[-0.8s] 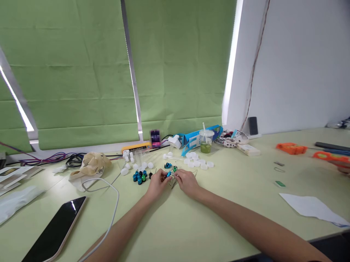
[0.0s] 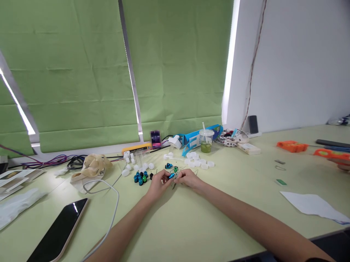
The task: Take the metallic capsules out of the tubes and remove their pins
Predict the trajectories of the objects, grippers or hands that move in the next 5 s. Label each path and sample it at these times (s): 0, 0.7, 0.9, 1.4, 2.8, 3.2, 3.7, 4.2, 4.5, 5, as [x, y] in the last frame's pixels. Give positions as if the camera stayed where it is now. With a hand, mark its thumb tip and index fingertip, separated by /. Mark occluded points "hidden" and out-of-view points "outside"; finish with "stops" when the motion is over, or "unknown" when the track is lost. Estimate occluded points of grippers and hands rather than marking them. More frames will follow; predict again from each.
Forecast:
blue metallic capsule: [171, 176] [172, 175] [172, 175] [172, 175] [171, 176] [171, 176] [171, 177] [156, 171] [153, 174] hidden
left hand: [173, 179]/[172, 179] [172, 179]/[172, 177] [172, 178]/[172, 177] [172, 179]/[172, 178] [171, 178]/[172, 178] [171, 178]/[171, 177] [170, 179]/[171, 176] [157, 172]/[159, 169] [154, 176]/[155, 173] [149, 180]/[154, 173]
right hand: [174, 181]/[179, 180] [173, 178]/[175, 180] [174, 179]/[175, 182] [173, 182]/[178, 179] [174, 181]/[174, 177] [174, 180]/[174, 177] [175, 178]/[176, 173] [175, 173]/[178, 177] stops

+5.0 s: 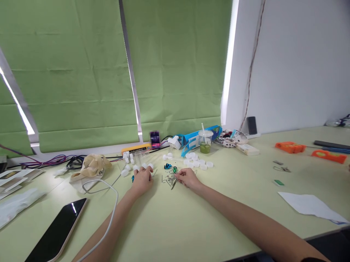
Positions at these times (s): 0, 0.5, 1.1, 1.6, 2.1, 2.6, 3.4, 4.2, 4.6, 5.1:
green metallic capsule: [175, 170] [175, 170] [175, 170] [175, 170] [173, 169] [165, 172] [168, 179] stops
left hand: [148, 180]/[153, 174] [147, 179]/[152, 177] [160, 177]/[164, 177] [172, 171]/[177, 170] [173, 169]/[173, 169] [169, 173]/[167, 175] [173, 181]/[168, 183] stops
right hand: [174, 175]/[177, 178] [174, 175]/[177, 178] [179, 172]/[179, 176] [180, 171]/[179, 174] [182, 167]/[180, 170] [177, 173]/[175, 176] [173, 179]/[172, 184] [174, 179]/[173, 184] [176, 179]/[174, 182] [177, 180]/[174, 181]

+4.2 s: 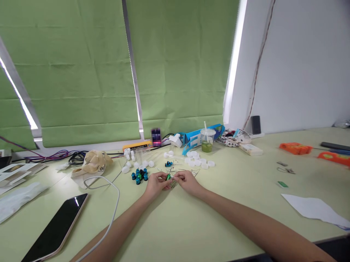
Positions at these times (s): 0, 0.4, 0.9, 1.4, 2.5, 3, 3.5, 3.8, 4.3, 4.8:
left hand: [174, 180]/[171, 179] [175, 180]/[171, 180] [174, 179]/[170, 179] [176, 182]/[172, 179] [174, 179]/[173, 176] [175, 179]/[175, 175] stops

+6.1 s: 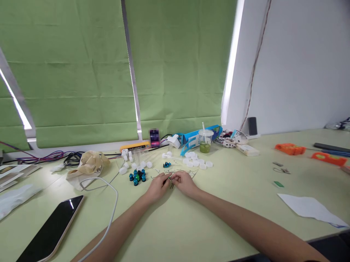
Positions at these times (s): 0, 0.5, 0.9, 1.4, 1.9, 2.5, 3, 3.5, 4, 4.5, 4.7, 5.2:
green metallic capsule: [169, 179] [161, 171] [149, 171] [148, 172] stops
blue metallic capsule: [168, 165] [168, 165] [168, 165] [168, 165] [168, 165] [165, 166] [169, 175] stops
left hand: [170, 180]/[175, 175] [163, 174]/[164, 170] [150, 171]/[150, 169] [148, 171]/[149, 172] [165, 167]/[169, 164] [167, 166]/[168, 168] [170, 175]/[172, 174] stops
right hand: [174, 181]/[171, 181] [174, 178]/[172, 178] [169, 183]/[169, 186] [170, 184]/[170, 187] [172, 179]/[173, 182] [174, 174]/[173, 175] [172, 175]/[172, 180] [173, 177]/[173, 180] [174, 179]/[175, 182] [172, 182]/[176, 182] stops

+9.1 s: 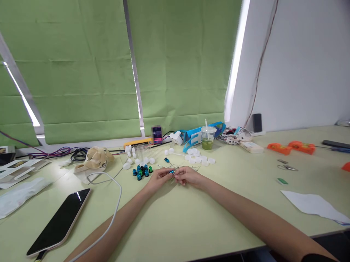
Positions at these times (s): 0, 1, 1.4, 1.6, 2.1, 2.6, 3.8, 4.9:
blue metallic capsule: [172, 172] [173, 174] [170, 174] [170, 175] [160, 166] [149, 168] hidden hidden
blue metallic capsule: [167, 160] [167, 160] [167, 160] [167, 160] [167, 160] [167, 160] [169, 161] [167, 171]
left hand: [174, 174]/[177, 170] [174, 173]/[178, 172] [170, 172]/[175, 169] [170, 174]/[176, 170] [160, 166]/[161, 163] [154, 171]/[155, 171] [167, 162]/[170, 163] [170, 172]/[165, 172]
right hand: [174, 178]/[176, 178] [173, 176]/[176, 176] [174, 175]/[174, 172] [174, 173]/[175, 168] [175, 171]/[178, 170] [173, 172]/[177, 175] [173, 173]/[175, 176] [173, 172]/[173, 175]

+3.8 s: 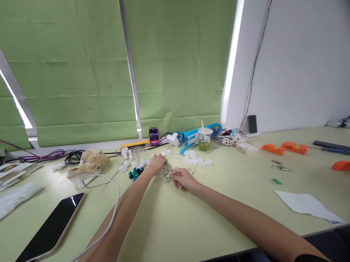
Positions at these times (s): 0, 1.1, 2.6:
blue metallic capsule: [165, 163] [163, 173] [166, 175]
left hand: [163, 164]/[167, 165] [166, 175]/[162, 174] [167, 177]/[166, 176]

